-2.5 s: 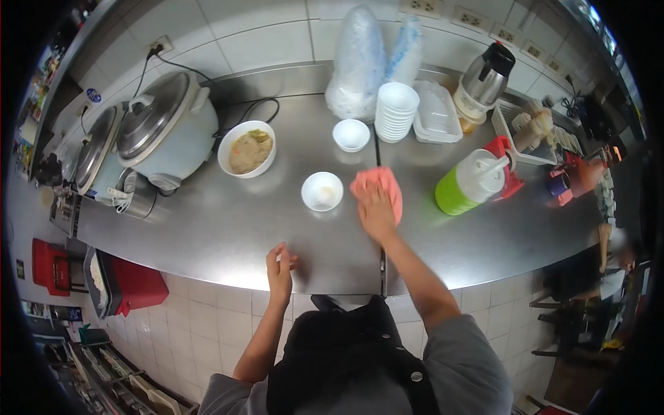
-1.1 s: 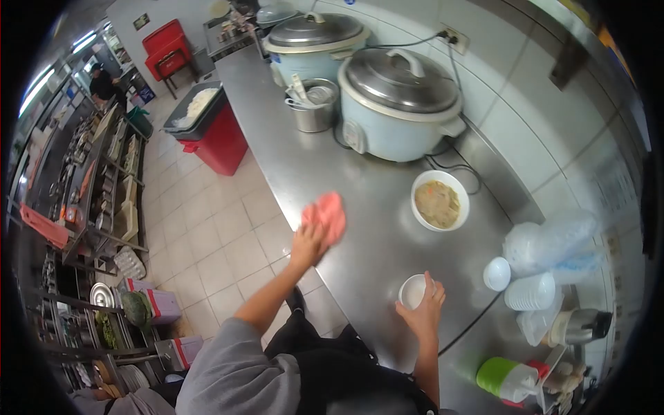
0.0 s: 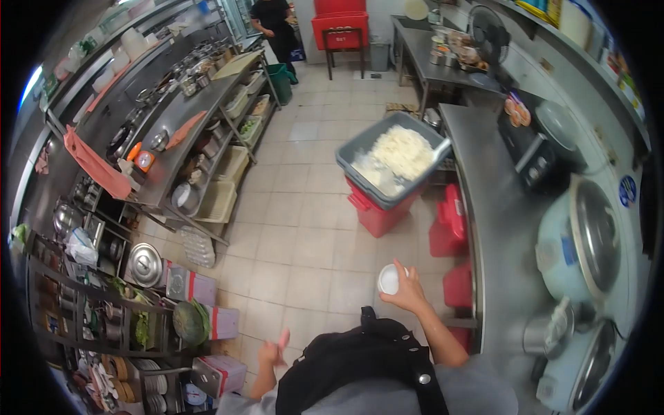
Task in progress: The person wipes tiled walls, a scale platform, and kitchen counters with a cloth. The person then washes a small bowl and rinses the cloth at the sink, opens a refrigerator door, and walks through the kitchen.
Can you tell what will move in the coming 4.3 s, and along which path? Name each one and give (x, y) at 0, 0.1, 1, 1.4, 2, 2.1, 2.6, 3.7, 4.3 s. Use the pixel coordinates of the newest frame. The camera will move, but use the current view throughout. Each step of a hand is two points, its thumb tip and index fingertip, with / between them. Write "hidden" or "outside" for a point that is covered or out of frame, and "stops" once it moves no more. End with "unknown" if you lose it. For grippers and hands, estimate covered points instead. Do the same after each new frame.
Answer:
pink cloth: (282, 342) (275, 307) (260, 125) (296, 83) (332, 47) (338, 48) (344, 42) (425, 20) (435, 30)
small white bowl: (390, 280) (350, 228) (343, 104) (329, 69) (366, 61) (369, 49) (382, 29) (420, 20) (432, 25)
left hand: (277, 341)/(272, 344) (271, 342)/(268, 347) (258, 119)/(256, 123) (268, 123)/(265, 128) (331, 44)/(330, 46) (337, 44)/(336, 46) (346, 38)/(344, 41) (429, 16)/(431, 17) (441, 25)/(443, 27)
right hand: (383, 295)/(398, 258) (345, 242)/(352, 205) (333, 101)/(353, 93) (322, 68)/(334, 60) (358, 55)/(372, 54) (362, 45)/(374, 42) (376, 27)/(386, 24) (415, 16)/(424, 17) (427, 22)/(436, 22)

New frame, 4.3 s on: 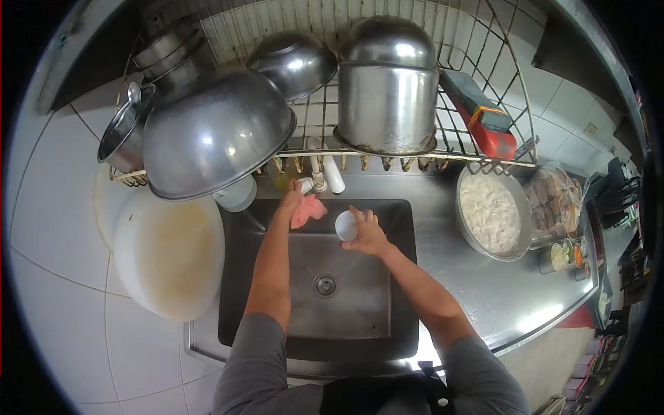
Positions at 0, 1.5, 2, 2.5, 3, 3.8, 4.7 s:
pink cloth: (308, 211) (335, 280) (354, 286) (333, 301) (354, 276) (344, 256) (352, 239)
small white bowl: (348, 225) (342, 239) (357, 233) (351, 227) (348, 237) (371, 241) (457, 264)
left hand: (298, 178)/(297, 175) (333, 245)/(341, 249) (339, 259)/(358, 275) (309, 281)/(327, 286) (342, 257)/(347, 256) (339, 236)/(337, 229) (338, 206)/(338, 205)
right hand: (344, 245)/(353, 203) (341, 258)/(348, 224) (361, 237)/(360, 234) (351, 227)/(349, 221) (361, 230)/(355, 218) (391, 234)/(385, 219) (351, 212)/(347, 204)

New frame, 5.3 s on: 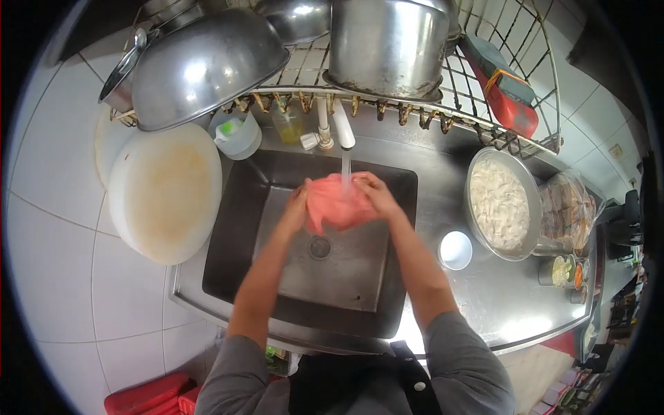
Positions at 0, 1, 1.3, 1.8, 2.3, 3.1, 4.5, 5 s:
pink cloth: (338, 202) (335, 197) (342, 191) (336, 197) (345, 189) (346, 189) (355, 231) (344, 286)
left hand: (308, 178)/(319, 183) (328, 179)/(324, 172) (326, 170)/(328, 165) (321, 208)/(317, 203) (340, 185)/(336, 172) (339, 175)/(339, 169) (350, 214)/(344, 212) (371, 317)/(369, 315)
right hand: (353, 181)/(351, 183) (340, 178)/(342, 172) (342, 181)/(340, 164) (345, 192)/(346, 178) (355, 172)/(351, 175) (356, 173)/(355, 173) (370, 216)/(365, 216) (336, 286)/(327, 284)

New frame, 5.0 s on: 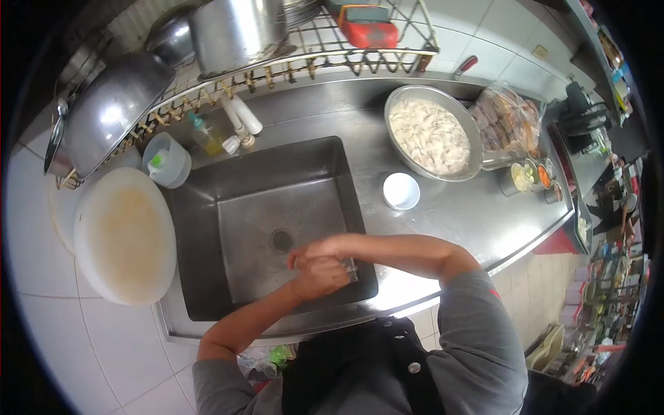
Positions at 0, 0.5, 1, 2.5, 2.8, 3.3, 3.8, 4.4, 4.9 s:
pink cloth: (303, 260) (290, 271) (347, 285) hidden hidden hidden (600, 267) (605, 244) (598, 219)
small white bowl: (400, 191) (400, 191) (399, 226) hidden hidden (563, 306) (578, 290) (590, 275) hidden
left hand: (339, 280)/(338, 279) (326, 271)/(325, 273) (351, 279)/(354, 280) (583, 263)/(584, 264) (562, 262)/(560, 261) (539, 266)/(536, 265) (600, 266)/(599, 267) (605, 240)/(605, 240) (598, 213)/(597, 213)
right hand: (296, 263)/(288, 265) (356, 209)/(358, 193) (401, 242)/(403, 234) (492, 365)/(490, 369) (524, 345)/(521, 348) (563, 306)/(561, 309) (582, 351)/(579, 354) (590, 276)/(590, 276) (593, 266)/(592, 269)

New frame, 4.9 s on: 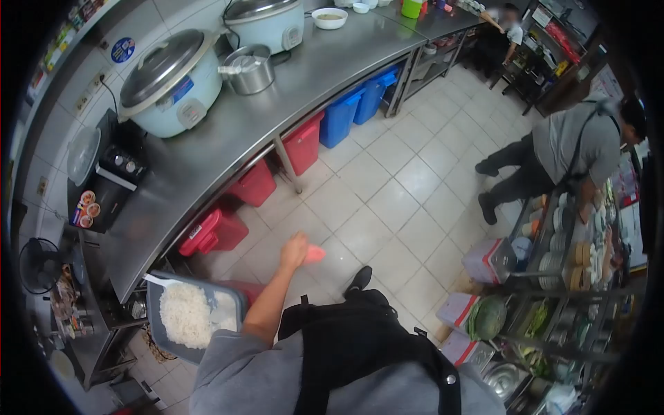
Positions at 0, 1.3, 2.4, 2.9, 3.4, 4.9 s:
pink cloth: (313, 253) hidden (378, 139) (360, 38) (291, 74) (199, 179)
left hand: (304, 239)/(303, 236) (354, 158)/(356, 163) (368, 116)/(371, 124) (375, 35)/(362, 31) (384, 127)/(378, 127) (278, 250)/(275, 250)
right hand: (406, 333)/(411, 335) (376, 3)/(375, 2) outside (358, 15)/(351, 14) (294, 67)/(289, 59) (150, 49)/(148, 45)

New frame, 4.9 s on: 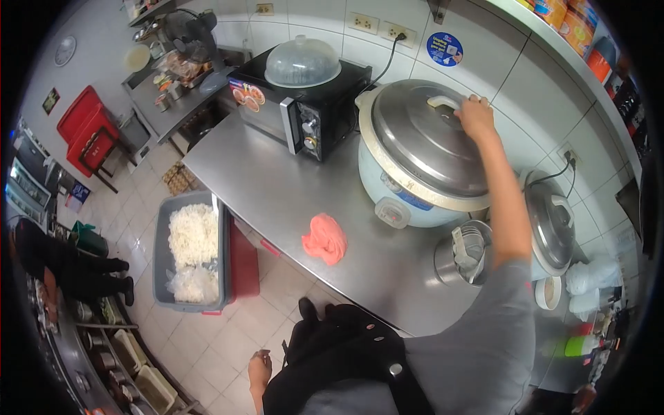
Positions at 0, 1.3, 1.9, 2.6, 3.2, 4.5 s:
pink cloth: (325, 239) (327, 240) (318, 234) (320, 226) (324, 249) (317, 241)
steel rice cooker lid with white handle: (551, 220) (551, 220) (549, 218) (566, 240) (548, 223) (529, 260)
left hand: (267, 353)/(267, 349) (331, 261)/(340, 241) (352, 256)/(344, 238) (350, 243)/(343, 222) (349, 262)/(343, 241) (190, 345)/(185, 337)
right hand: (461, 110)/(465, 101) (461, 110)/(461, 106) (569, 210)/(569, 204) (588, 229)/(587, 226) (564, 212)/(567, 203) (286, 262)/(289, 236)

